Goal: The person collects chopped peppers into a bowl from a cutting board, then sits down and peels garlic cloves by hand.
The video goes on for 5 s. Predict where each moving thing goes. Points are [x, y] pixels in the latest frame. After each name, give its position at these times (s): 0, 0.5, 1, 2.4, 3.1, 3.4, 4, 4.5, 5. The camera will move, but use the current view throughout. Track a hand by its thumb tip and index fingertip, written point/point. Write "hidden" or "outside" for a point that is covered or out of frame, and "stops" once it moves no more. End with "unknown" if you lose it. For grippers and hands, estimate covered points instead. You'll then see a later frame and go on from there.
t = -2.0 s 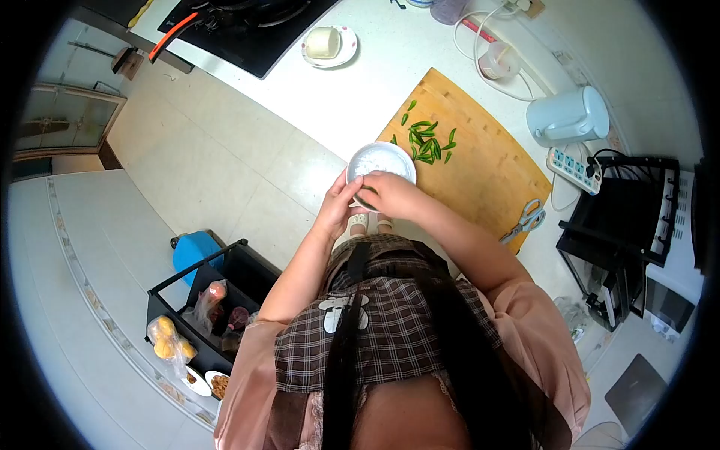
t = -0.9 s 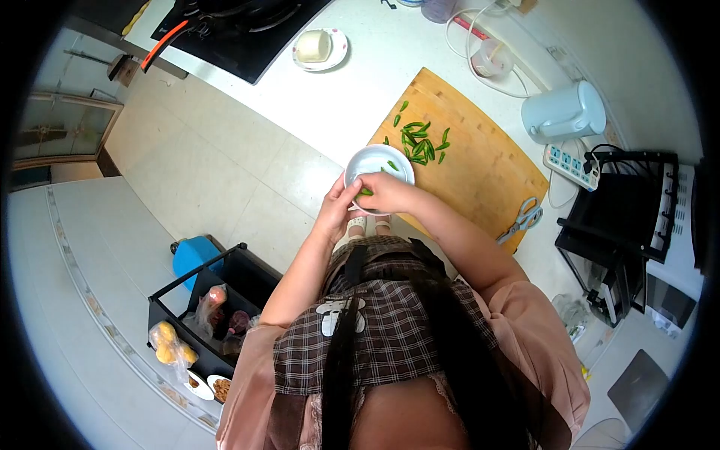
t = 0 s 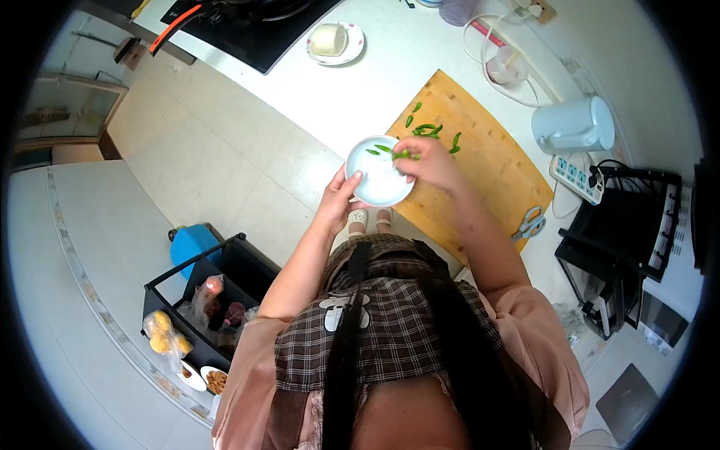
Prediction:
white bowl with pink rim: [380, 171] [377, 170] [391, 172] [479, 249] [524, 380] [544, 363] [273, 168] [208, 141] [221, 76]
small blue-patterned bowl of garlic: [430, 2] [430, 2] [430, 2] [430, 2] [430, 2] [430, 2] [430, 2] [430, 2] outside
left hand: [360, 172]/[359, 161] [356, 171]/[355, 160] [370, 175]/[368, 162] [433, 220]/[430, 215] [445, 293]/[441, 291] [408, 282]/[406, 281] [254, 182]/[264, 169] [194, 152]/[203, 150] [203, 79]/[214, 84]
right hand: [395, 168]/[393, 159] [431, 140]/[433, 132] [366, 163]/[370, 154] [491, 269]/[491, 256] [517, 374]/[522, 368] [534, 352]/[540, 346] [295, 170]/[294, 157] outside outside

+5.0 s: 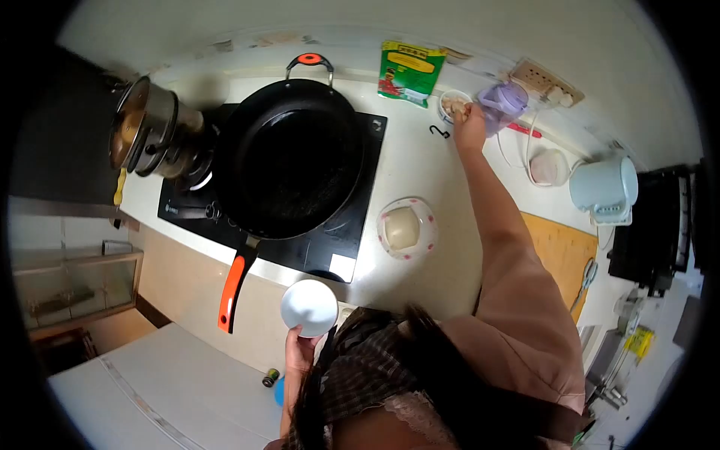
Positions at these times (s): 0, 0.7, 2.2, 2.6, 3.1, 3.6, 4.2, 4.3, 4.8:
white bowl with pink rim: [309, 308] [307, 302] outside [287, 442] [305, 415] [318, 421] stops
small blue-patterned bowl of garlic: [454, 107] [457, 108] [262, 425] [249, 425] [238, 409] [282, 417] [293, 414] [294, 407] [294, 397]
blue stool: [280, 390] [280, 390] [280, 390] [280, 390] [280, 390] [280, 390] [295, 394] [299, 381] [273, 354]
left hand: [299, 325]/[304, 314] [296, 318]/[301, 306] outside [297, 447]/[297, 443] [303, 411]/[303, 408] [314, 419]/[311, 414] [295, 417]/[299, 414] [297, 410]/[300, 406] [296, 403]/[301, 396]
right hand: [457, 110]/[466, 107] [457, 115]/[453, 118] [257, 423]/[260, 421] [242, 423]/[247, 422] [231, 408]/[236, 407] [276, 416]/[278, 415] [276, 389]/[273, 385] [276, 373]/[272, 370] [248, 343]/[247, 340]

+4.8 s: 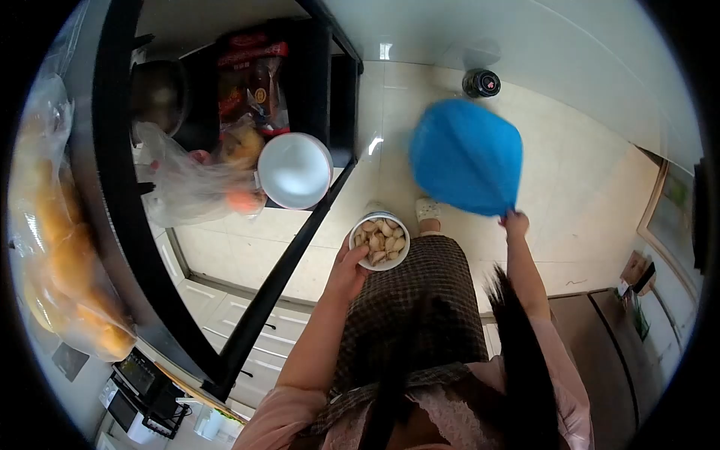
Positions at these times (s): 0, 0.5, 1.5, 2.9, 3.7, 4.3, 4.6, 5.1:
small blue-patterned bowl of garlic: [379, 241] [367, 260] [395, 210] [386, 271] [396, 277] [397, 282] [395, 275] [395, 251]
blue stool: [467, 156] [516, 217] hidden hidden hidden hidden hidden hidden
dark jar with black lid: [481, 83] [481, 83] [481, 83] [492, 65] [365, 62] [355, 36] [345, 36] [348, 50]
left hand: [365, 246]/[365, 226] [349, 268]/[353, 238] [376, 216]/[378, 191] [381, 291]/[377, 266] [389, 297]/[384, 272] [390, 300]/[384, 279] [388, 297]/[384, 274] [386, 272]/[389, 247]
right hand: [507, 209]/[507, 217] [487, 264]/[486, 258] [487, 203]/[486, 201] [502, 77]/[497, 48] [381, 68]/[352, 43] [339, 32]/[325, 20] [353, 42]/[346, 35] [408, 148]/[404, 144]

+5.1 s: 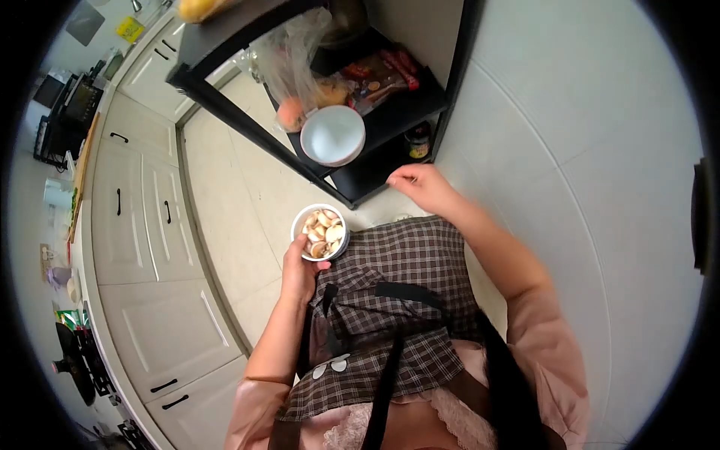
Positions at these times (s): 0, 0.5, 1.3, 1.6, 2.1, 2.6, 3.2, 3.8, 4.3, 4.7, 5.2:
small blue-patterned bowl of garlic: [319, 232] [357, 195] [414, 159] [403, 155] [410, 118] [393, 107] stops
left hand: [301, 235]/[317, 231] [336, 195]/[345, 195] [345, 203]/[350, 205] [345, 202]/[351, 205] [345, 203]/[352, 205] [354, 209]/[352, 205] [322, 249]/[314, 241] unknown
right hand: [392, 181]/[392, 182] [385, 182]/[378, 191] [427, 161]/[423, 167] [415, 157]/[413, 163] [429, 120]/[423, 126] [385, 158]/[369, 149] outside unknown

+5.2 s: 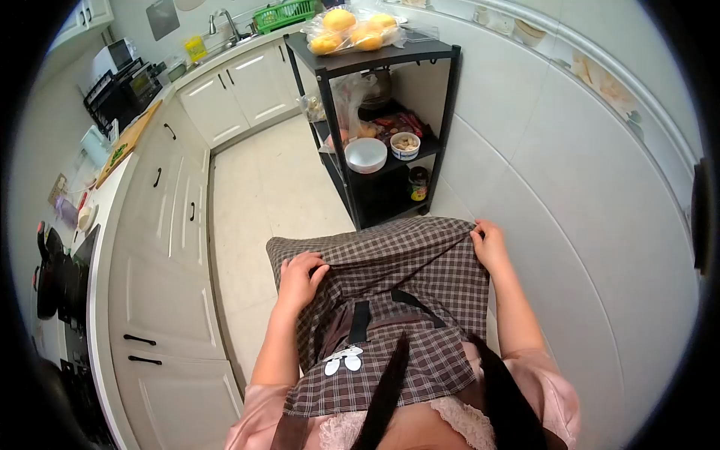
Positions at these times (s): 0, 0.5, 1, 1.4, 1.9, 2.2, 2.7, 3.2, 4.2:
garlic clove: hidden hidden hidden hidden [386, 135] [388, 142] [390, 150] stops
left hand: [325, 269]/[321, 266] [333, 292]/[327, 279] [369, 208]/[365, 203] [389, 162]/[387, 165] [387, 142]/[385, 141] [383, 144]/[384, 142] [386, 150]/[388, 150] stops
right hand: [474, 232]/[478, 234] [473, 253]/[476, 248] [422, 162]/[421, 162] [407, 145]/[407, 140] [392, 134]/[390, 130] [390, 143]/[387, 140] [392, 153]/[390, 150] stops

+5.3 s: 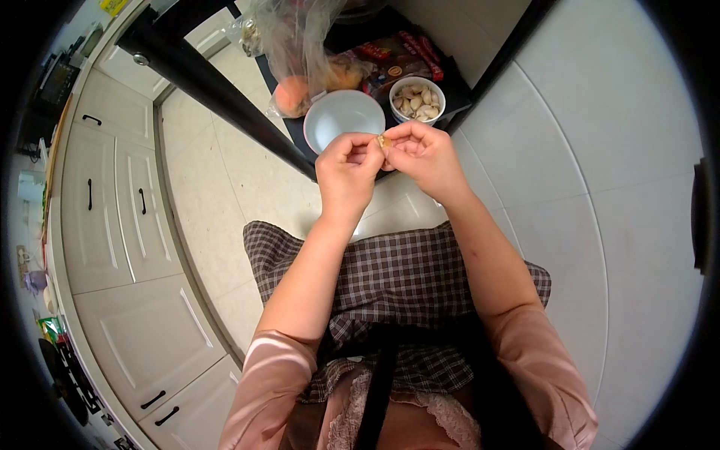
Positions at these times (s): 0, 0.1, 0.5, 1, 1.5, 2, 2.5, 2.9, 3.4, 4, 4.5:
garlic clove: [382, 141] [382, 141] [391, 131] [404, 120] [388, 140] [384, 146] [384, 143] [375, 145] [368, 144] [385, 147] [395, 139]
left hand: [376, 140]/[376, 142] [374, 140]/[374, 141] [364, 136]/[367, 136] [367, 142]/[372, 137] [379, 145]/[378, 137] [374, 149]/[375, 142] [374, 150]/[375, 141] [365, 149]/[366, 149] [362, 143]/[362, 146] [358, 139]/[360, 141] [347, 133]/[357, 136]
right hand: [385, 148]/[384, 140] [384, 148]/[383, 139] [396, 133]/[393, 119] [416, 120]/[405, 110] [397, 140]/[389, 130] [394, 145]/[386, 137] [393, 143]/[387, 133] [385, 146]/[380, 137] [378, 142]/[375, 134] [393, 151]/[380, 135] [393, 148]/[386, 138]

